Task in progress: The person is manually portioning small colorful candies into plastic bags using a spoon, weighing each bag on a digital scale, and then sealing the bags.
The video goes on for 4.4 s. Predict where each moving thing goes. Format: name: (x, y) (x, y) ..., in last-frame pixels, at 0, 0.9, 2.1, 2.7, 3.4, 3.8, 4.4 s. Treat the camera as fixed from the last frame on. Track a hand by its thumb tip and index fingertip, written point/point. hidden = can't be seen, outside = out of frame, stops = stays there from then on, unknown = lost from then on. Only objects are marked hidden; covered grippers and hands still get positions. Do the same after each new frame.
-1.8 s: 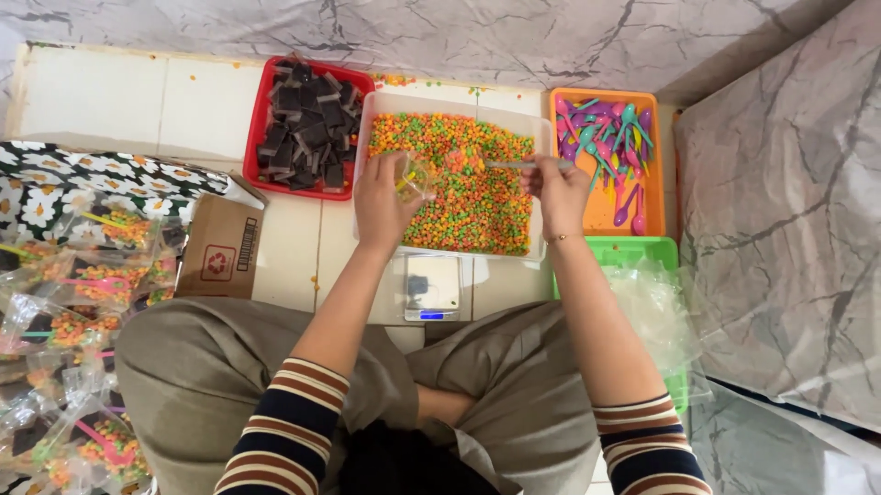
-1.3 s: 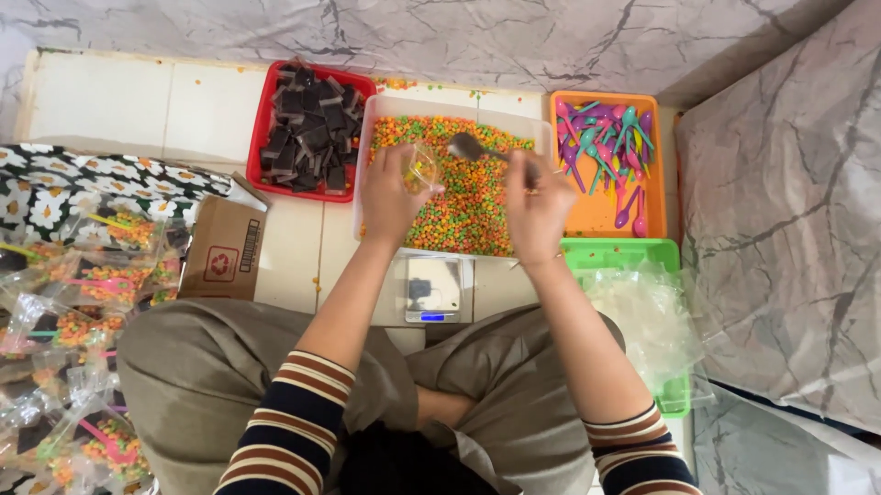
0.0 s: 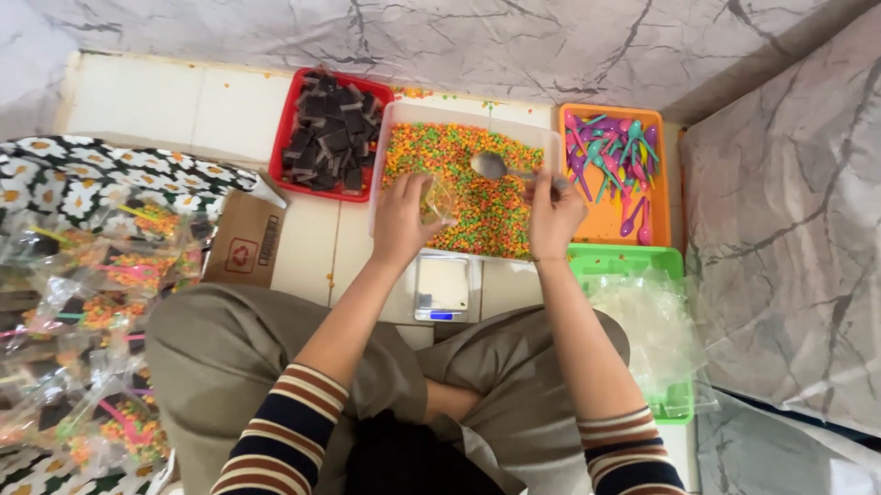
clear candy bag with yellow spoon: (439, 203) (453, 283) (458, 272) (458, 272) (458, 272) (411, 250) (234, 181)
left hand: (449, 230)/(431, 180) (423, 320)/(358, 253) (331, 301)/(286, 262) (335, 302)/(299, 264) (338, 304)/(305, 263) (411, 296)/(385, 214) (254, 193)/(181, 154)
right hand: (544, 173)/(533, 175) (481, 290)/(484, 289) (542, 258)/(539, 249) (535, 260)/(531, 254) (495, 270)/(502, 269) (404, 266)/(407, 259) (324, 198)/(320, 178)

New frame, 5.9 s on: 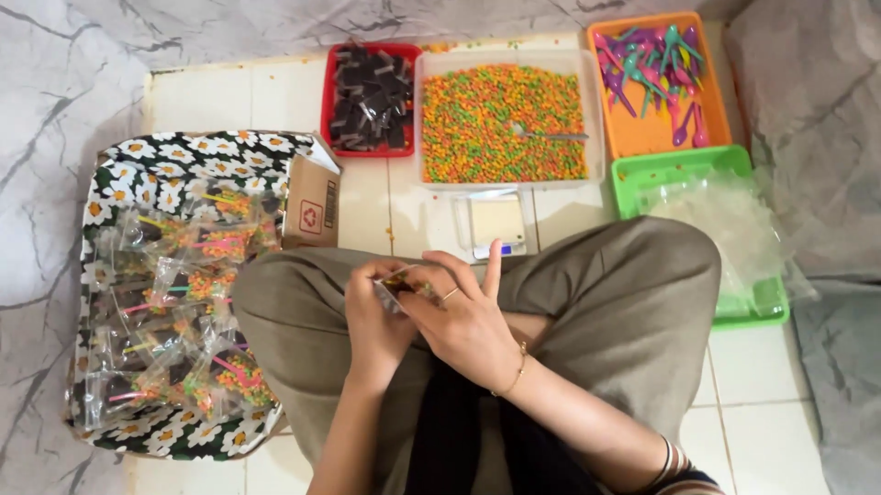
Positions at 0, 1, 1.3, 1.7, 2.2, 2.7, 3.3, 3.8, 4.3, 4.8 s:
clear candy bag with yellow spoon: (402, 289) (478, 339) (478, 341) (477, 347) (473, 347) (477, 338) (446, 326) (189, 201) (239, 212) (252, 210)
dark chocolate packet: (399, 285) (454, 348) (454, 350) (450, 359) hidden hidden hidden hidden hidden hidden
left hand: (428, 293)/(393, 277) (480, 343)/(478, 329) (483, 344)/(483, 334) (484, 344)/(480, 331) (462, 338)/(476, 336) (481, 330)/(476, 327) (432, 346)/(428, 323) (171, 190)/(166, 183) (233, 212)/(217, 212) (213, 157)/(178, 141)
right hand: (406, 302)/(407, 302) (502, 342)/(503, 328) (498, 344)/(502, 333) (496, 347)/(502, 339) (486, 348)/(490, 342) (489, 325)/(492, 319) (473, 335)/(466, 306) (545, 251)/(545, 228) (552, 254)/(549, 237) (548, 257)/(543, 244)

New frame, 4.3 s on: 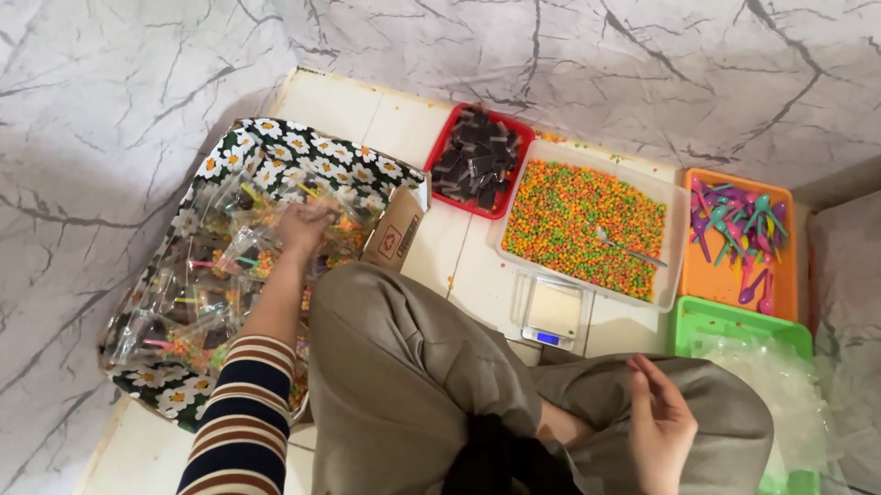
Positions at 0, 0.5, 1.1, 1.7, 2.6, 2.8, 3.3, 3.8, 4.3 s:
clear candy bag with yellow spoon: (335, 220) (352, 228) stops
clear plastic bag: hidden hidden hidden hidden (849, 347) (812, 359) (787, 341) (711, 331) (712, 327)
left hand: (329, 218)/(315, 213) (358, 178)/(335, 155) (458, 237)/(451, 221) (486, 265)/(484, 245) (626, 353)/(635, 325) (752, 397)/(783, 354) (727, 362)/(725, 356) (718, 385)/(707, 370) (706, 361)/(695, 360)
right hand: (639, 381)/(639, 362) (635, 383)/(631, 367) (722, 415)/(720, 399) (763, 374)/(782, 370) outside/(851, 345) (868, 381)/(805, 353) (719, 380)/(768, 360) (703, 394)/(730, 363) (726, 363)/(734, 352)

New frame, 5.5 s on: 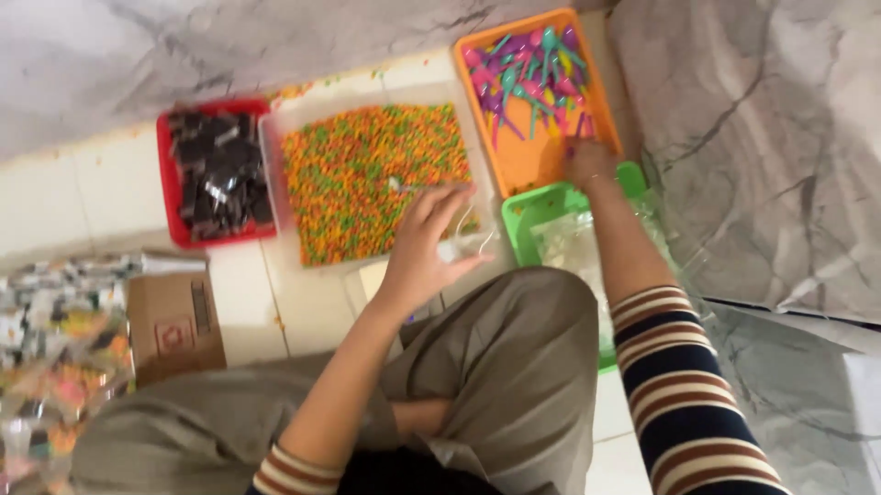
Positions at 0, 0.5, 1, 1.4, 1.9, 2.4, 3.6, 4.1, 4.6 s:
metal spoon: (420, 188) (420, 188) (420, 188) (420, 188) (434, 195) (389, 198) (362, 178) (389, 166) (300, 197)
clear plastic bag: (465, 237) (460, 232) (451, 243) (427, 281) (312, 277) (268, 255) (287, 238) (301, 228) (307, 221)
purple plastic spoon: hidden (579, 136) (499, 223) (416, 280) (304, 292) (258, 272) (281, 247) (296, 240) (300, 238)
left hand: (493, 261)/(475, 189) (490, 258)/(464, 186) (476, 274)/(443, 208) (451, 310)/(409, 243) (350, 291)/(295, 249) (315, 268)/(247, 235) (318, 244)/(276, 226) (339, 244)/(279, 210) (347, 237)/(287, 208)
right hand: (571, 152)/(571, 149) (576, 136)/(579, 134) (473, 228)/(486, 219) (456, 262)/(458, 252) (459, 203)/(468, 193) (397, 189)/(399, 190) (377, 169)/(379, 178) (429, 139)/(426, 152) (338, 177)/(333, 189)

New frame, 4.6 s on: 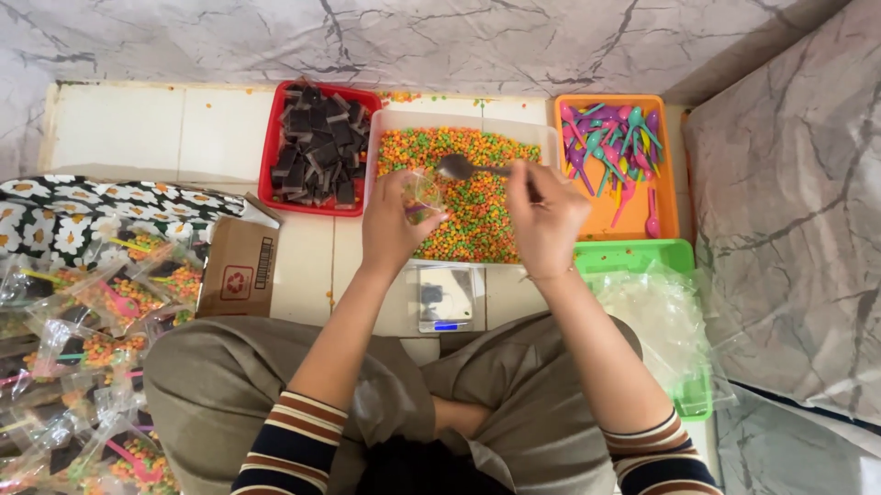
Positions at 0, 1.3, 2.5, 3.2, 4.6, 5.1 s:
metal spoon: (485, 169) (478, 171) (469, 171) (500, 202) stops
clear plastic bag: (423, 195) (420, 197) (416, 191) (419, 257) (448, 292) (448, 292)
purple plastic spoon: (417, 208) (418, 212) hidden hidden (463, 286) (463, 286)
left hand: (450, 220)/(413, 178) (448, 222)/(411, 177) (443, 218)/(405, 178) (438, 271)/(399, 228) (356, 338)/(318, 298) (360, 334)/(323, 292)
right hand: (517, 163)/(505, 171) (508, 165)/(496, 172) (495, 170)/(484, 178) (435, 294)/(438, 254) (530, 261)/(530, 253) (531, 263)/(529, 255)

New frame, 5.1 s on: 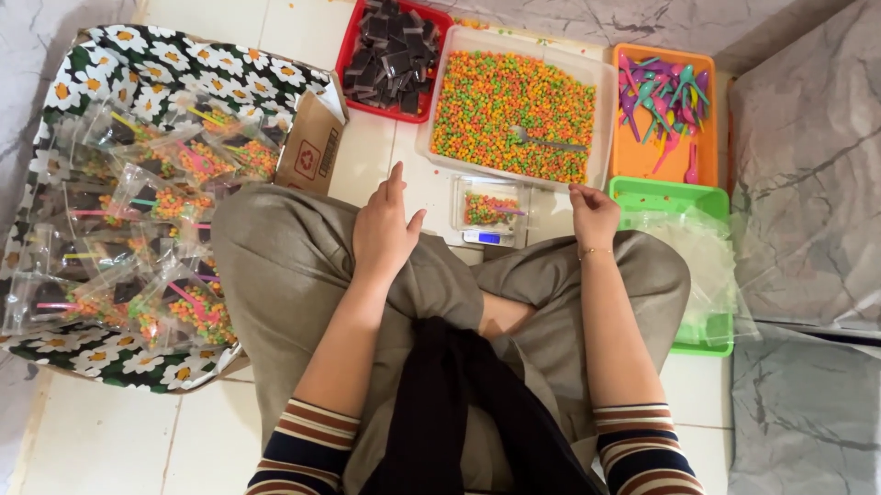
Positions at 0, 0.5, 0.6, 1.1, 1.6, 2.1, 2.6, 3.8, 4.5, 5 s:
clear plastic bag: (493, 209) (493, 209) (493, 209) (508, 196) (435, 122) (335, 106) (338, 124) (448, 217) (457, 279) (469, 300)
purple plastic spoon: (505, 210) (505, 210) (505, 210) (519, 198) hidden hidden hidden hidden hidden (478, 301)
dark chocolate packet: hidden hidden hidden hidden hidden hidden hidden (445, 223) (446, 281) (475, 291)
left hand: (421, 214)/(397, 166) (424, 216)/(401, 168) (423, 215)/(401, 168) (442, 218)/(405, 156) (452, 157)/(429, 85) (381, 120)/(320, 64) (378, 131)/(313, 82) (461, 211)/(449, 172) (490, 302)/(465, 239) (476, 280)/(479, 267)
right hand: (573, 193)/(572, 186) (541, 203)/(552, 199) (535, 203)/(549, 205) (534, 198)/(537, 196) (439, 125)/(443, 117) (369, 117)/(361, 85) (376, 98)/(381, 81) (432, 260)/(452, 240) (480, 296)/(475, 300) (501, 284)/(500, 273)

